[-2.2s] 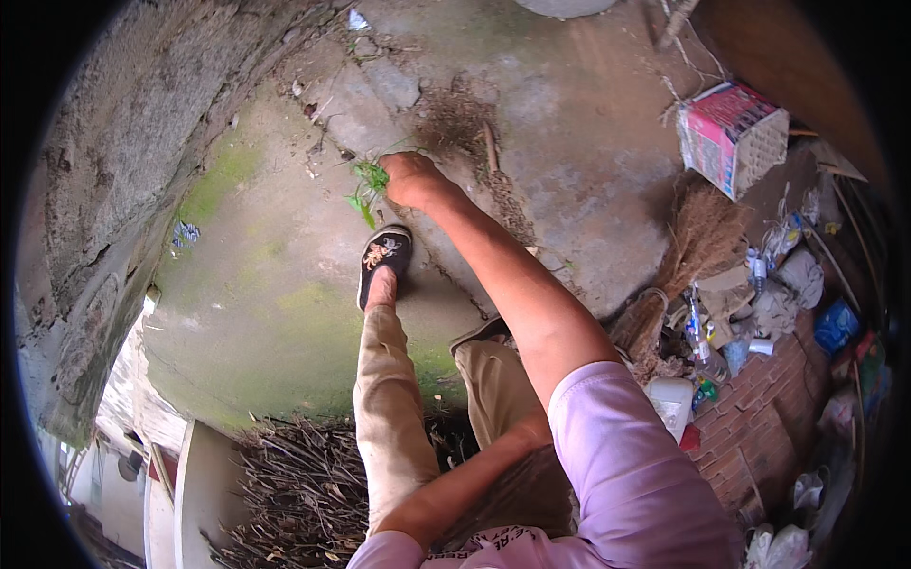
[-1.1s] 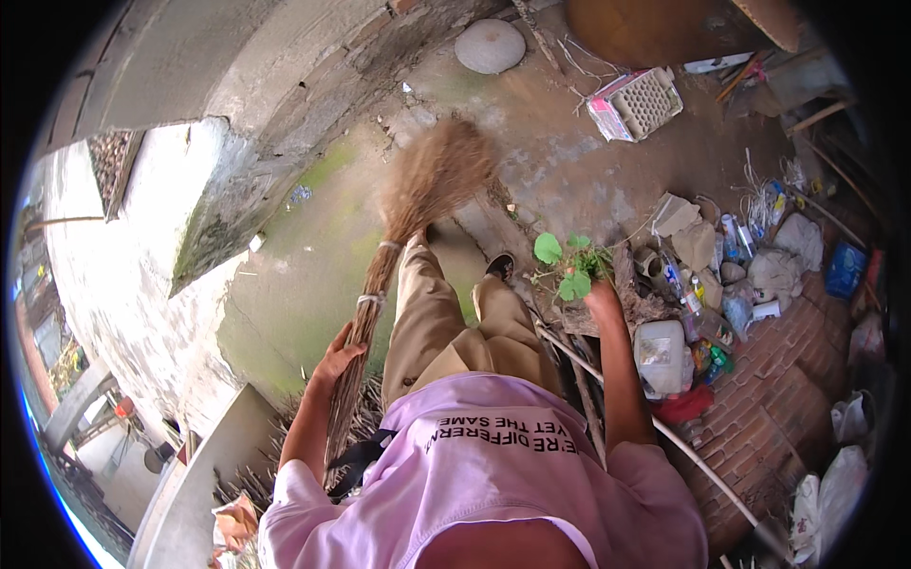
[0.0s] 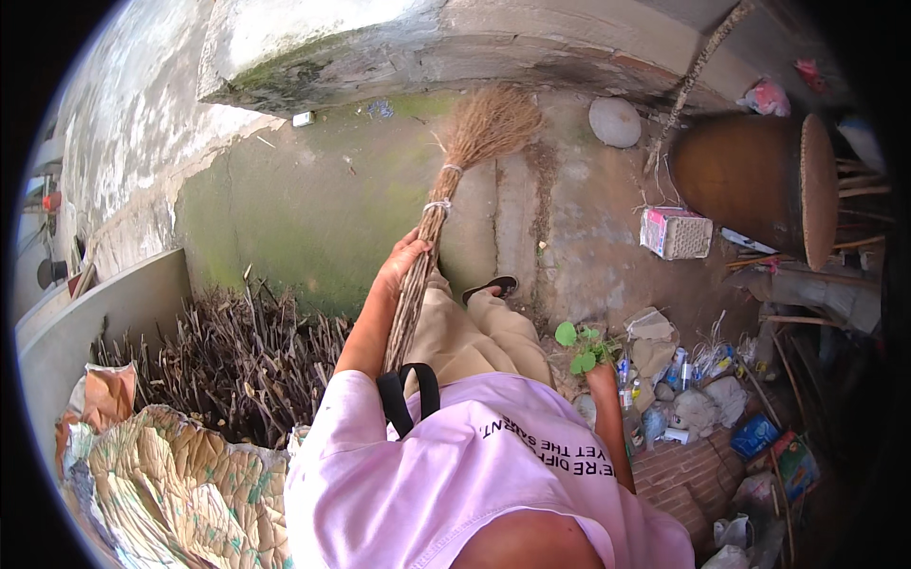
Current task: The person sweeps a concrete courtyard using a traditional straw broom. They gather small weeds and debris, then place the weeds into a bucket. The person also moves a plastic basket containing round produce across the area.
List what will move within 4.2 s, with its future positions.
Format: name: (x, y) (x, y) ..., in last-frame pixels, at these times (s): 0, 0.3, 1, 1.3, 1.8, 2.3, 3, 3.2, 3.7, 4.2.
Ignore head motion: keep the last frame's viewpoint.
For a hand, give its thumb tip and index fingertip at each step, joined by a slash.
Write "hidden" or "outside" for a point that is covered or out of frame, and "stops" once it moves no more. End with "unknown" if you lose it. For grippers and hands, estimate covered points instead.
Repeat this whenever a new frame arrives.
straw broom: (451, 171) (309, 213) (303, 214) (326, 203) (261, 241) (277, 180) (254, 210) (255, 222) (246, 239) (265, 237)
bunch of green weeds: (588, 347) (561, 307) (495, 251) (497, 244) (520, 173) (488, 162) (440, 173) (418, 146) (344, 92) (362, 92)
small white carton: (303, 119) (303, 119) (303, 119) (303, 119) (245, 154) (243, 171) stops
left hand: (426, 245)/(428, 227) (316, 278)/(316, 269) (312, 304)/(320, 285) (325, 277)/(328, 262) (286, 297)/(289, 290) (287, 253)/(290, 243) (263, 293)/(264, 280) (270, 303)/(271, 290) (268, 311)/(271, 299) (295, 292)/(296, 291)
right hand: (580, 359)/(581, 352) (559, 316)/(559, 311) (503, 259)/(498, 253) (506, 249)/(505, 244) (530, 176)/(529, 176) (499, 173)/(498, 171) (449, 177)/(450, 177) (425, 150)/(424, 153) (343, 103)/(347, 97) (367, 93)/(368, 90)

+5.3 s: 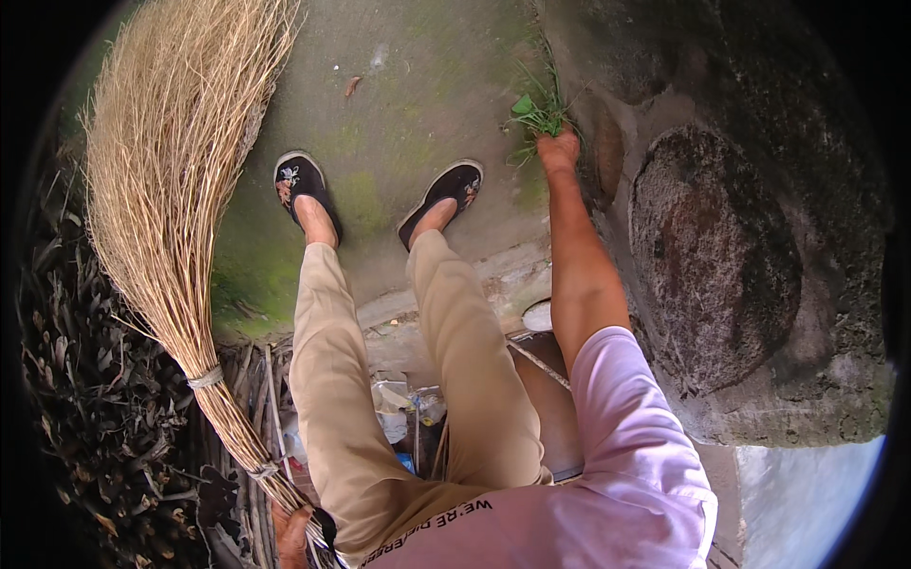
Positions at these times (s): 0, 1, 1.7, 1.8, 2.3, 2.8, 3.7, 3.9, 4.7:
straw broom: (196, 363) (192, 373) (193, 359) (182, 380) (124, 438) hidden hidden hidden (42, 246)
bunch of green weeds: (542, 112) (524, 118) (530, 200) (541, 214) (778, 338) hidden hidden hidden hidden
left hand: (307, 510)/(292, 487) (305, 513)/(288, 486) (299, 521)/(283, 493) (292, 529)/(281, 507) (279, 563)/(262, 537) outside unknown
right hand: (545, 134)/(556, 123) (522, 142)/(530, 135) (523, 234)/(525, 225) (533, 252)/(537, 239) (691, 402)/(711, 359) unknown

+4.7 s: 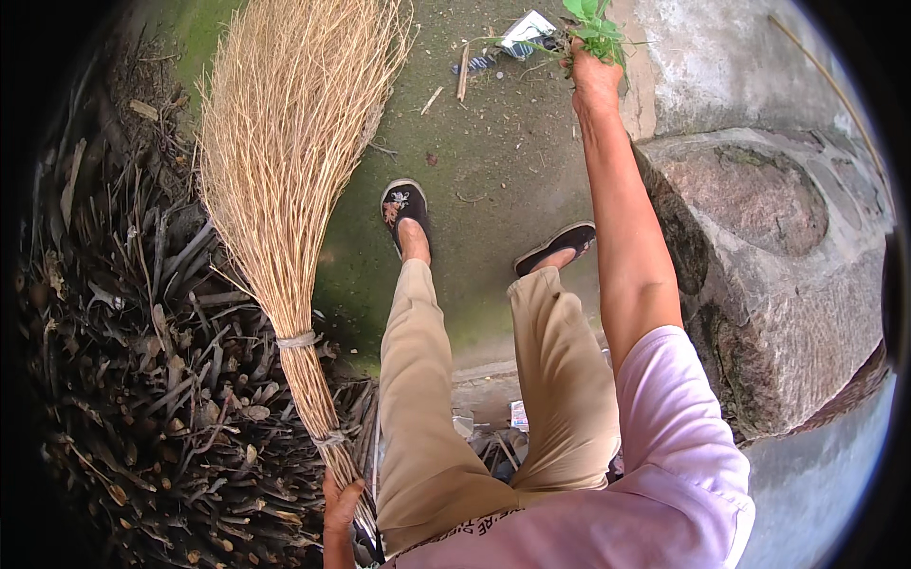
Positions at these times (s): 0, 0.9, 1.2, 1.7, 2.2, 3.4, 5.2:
straw broom: (293, 330) (290, 326) (281, 312) (292, 368) (363, 452) (474, 474) hidden
bunch of green weeds: (594, 31) (541, 44) (618, 189) (726, 456) (732, 463) (743, 492) hidden
small white carton: (527, 33) (526, 71) (592, 211) (713, 478) (728, 466) (732, 466) hidden
blue patterned strip: (498, 53) (522, 85) (592, 247) (704, 497) (722, 470) (737, 491) hidden
left hand: (359, 484)/(347, 460) (358, 476)/(346, 454) (345, 470)/(335, 448) (327, 486)/(326, 467) (350, 519)/(347, 499) (414, 525)/(409, 508) outside/(272, 468)
right hand: (570, 38)/(570, 33) (541, 60)/(554, 52) (601, 206)/(607, 182) (718, 466)/(725, 452) (728, 468)/(729, 463) (737, 490)/(736, 488) unknown

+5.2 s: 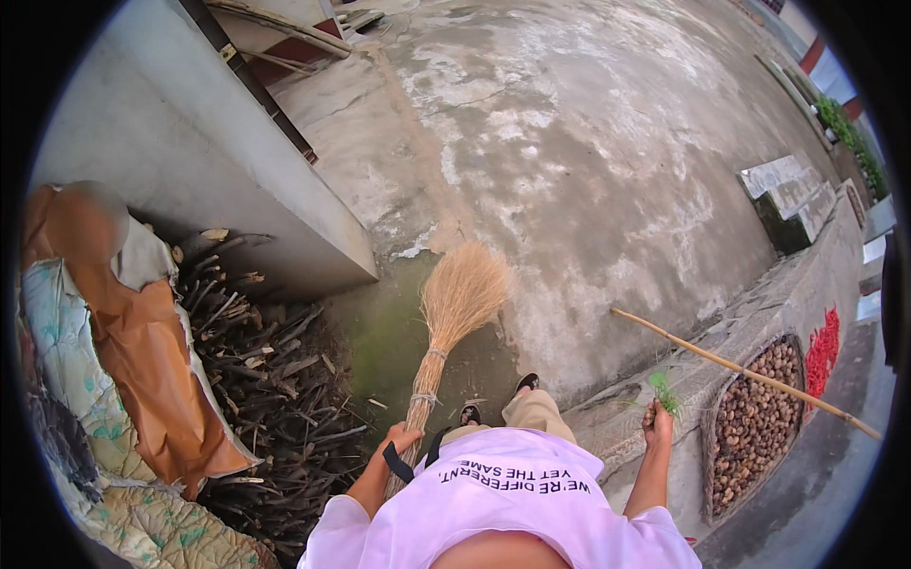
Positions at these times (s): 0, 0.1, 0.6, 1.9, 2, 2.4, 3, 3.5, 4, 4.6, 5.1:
straw broom: (437, 351) (442, 327) (448, 240) (407, 81) (400, 71) (376, 40) (351, 33) (330, 39) (324, 37) (305, 46) (308, 52)
bunch of green weeds: (662, 391) (664, 378) (646, 228) (497, 45) (476, 37) (441, 24) (388, 16) (379, 13) (358, 15) (328, 23) (323, 40)
left hand: (419, 433)/(416, 431) (428, 406)/(424, 406) (454, 312)/(448, 317) (426, 97)/(426, 102) (419, 85)/(419, 91) (395, 51)/(392, 57) (375, 34)/(371, 39) (354, 35)/(353, 39) (348, 26)/(348, 31) (327, 31)/(329, 36) (327, 29)/(330, 32)
right hand: (658, 399)/(654, 403) (660, 383)/(657, 386) (641, 235)/(640, 237) (496, 50)/(496, 50) (476, 41)/(477, 41) (441, 26)/(442, 26) (390, 17)/(390, 17) (379, 14)/(379, 15) (358, 16)/(359, 16) (329, 25)/(331, 23) (323, 40)/(327, 39)

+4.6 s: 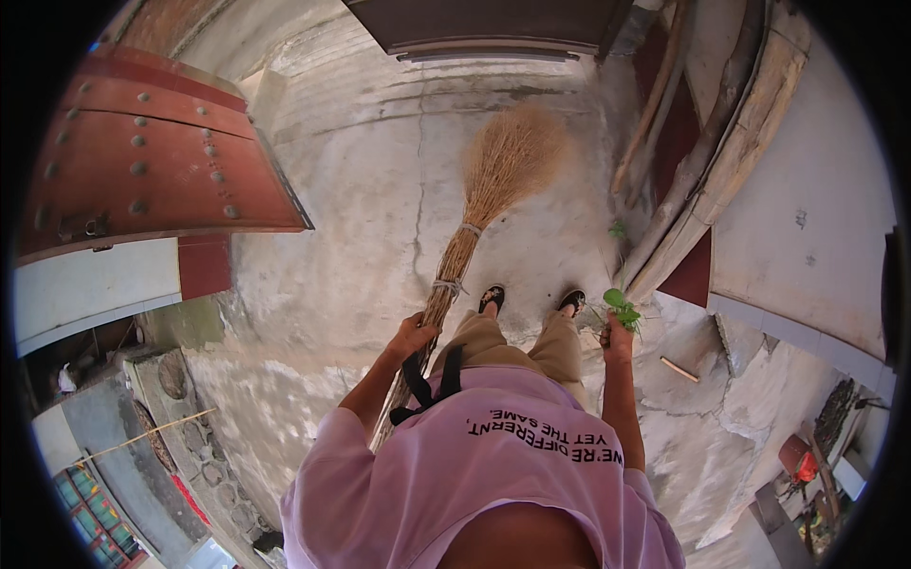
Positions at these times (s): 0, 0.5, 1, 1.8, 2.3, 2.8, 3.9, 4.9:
straw broom: (471, 229) (504, 223) (500, 253) (481, 276) (483, 274) (503, 254) (404, 221) (318, 129)
bunch of green weeds: (621, 309) (630, 253) (618, 255) (607, 233) (607, 227) (597, 263) (608, 207) (430, 60)
left hand: (435, 330)/(433, 324) (498, 321)/(493, 320) (500, 319)/(494, 325) (505, 308)/(494, 328) (507, 305)/(497, 324) (506, 315)/(500, 326) (433, 306)/(431, 305) (333, 179)/(335, 183)
right hand: (608, 308)/(612, 318) (625, 256)/(627, 266) (610, 259)/(612, 263) (609, 233)/(614, 223) (602, 239)/(605, 236) (597, 266)/(596, 265) (614, 213)/(613, 212) (437, 64)/(438, 66)

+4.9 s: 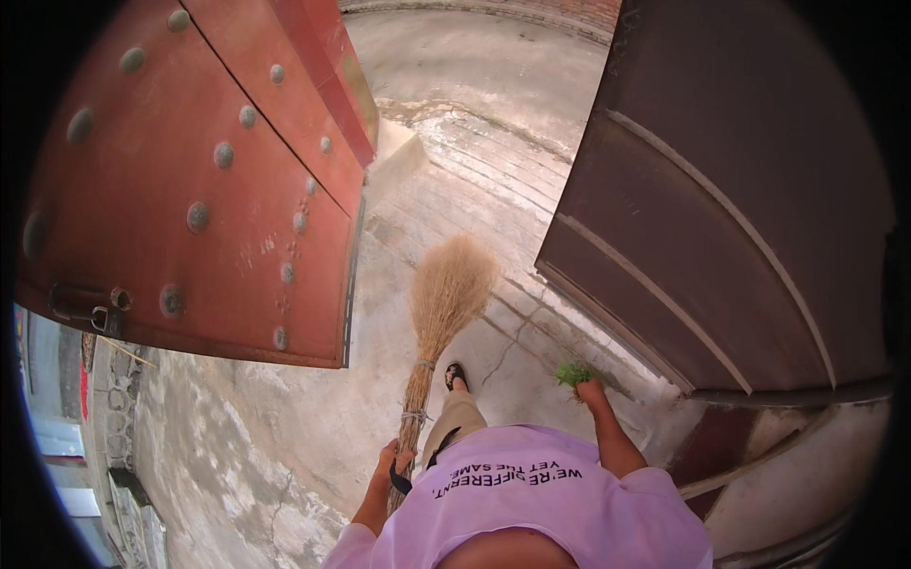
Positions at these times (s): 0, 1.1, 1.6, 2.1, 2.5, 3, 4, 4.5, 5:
straw broom: (426, 364) (433, 184) (443, 140) (467, 126) (468, 115) (453, 122) (444, 136) (446, 131) (458, 121)
bunch of green weeds: (574, 374) (510, 208) (526, 188) (560, 183) (550, 187) (536, 180) (530, 199) (534, 185) (558, 177)
red studded metal gate door: (726, 228) (700, 249) (741, 274) (733, 305) (613, 226) hidden hidden hidden hidden
left hand: (411, 453)/(409, 447) (403, 240)/(405, 240) (403, 174)/(404, 177) (430, 154)/(429, 158) (432, 136)/(427, 142) (425, 139)/(421, 146) (419, 146)/(415, 156) (422, 139)/(418, 150) (444, 128)/(439, 138)
right hand: (576, 388)/(575, 388) (513, 214)/(511, 215) (527, 195)/(526, 197) (561, 187)/(559, 190) (547, 190)/(548, 189) (535, 183)/(535, 183) (527, 202)/(528, 201) (534, 188)/(534, 187) (558, 179)/(557, 179)

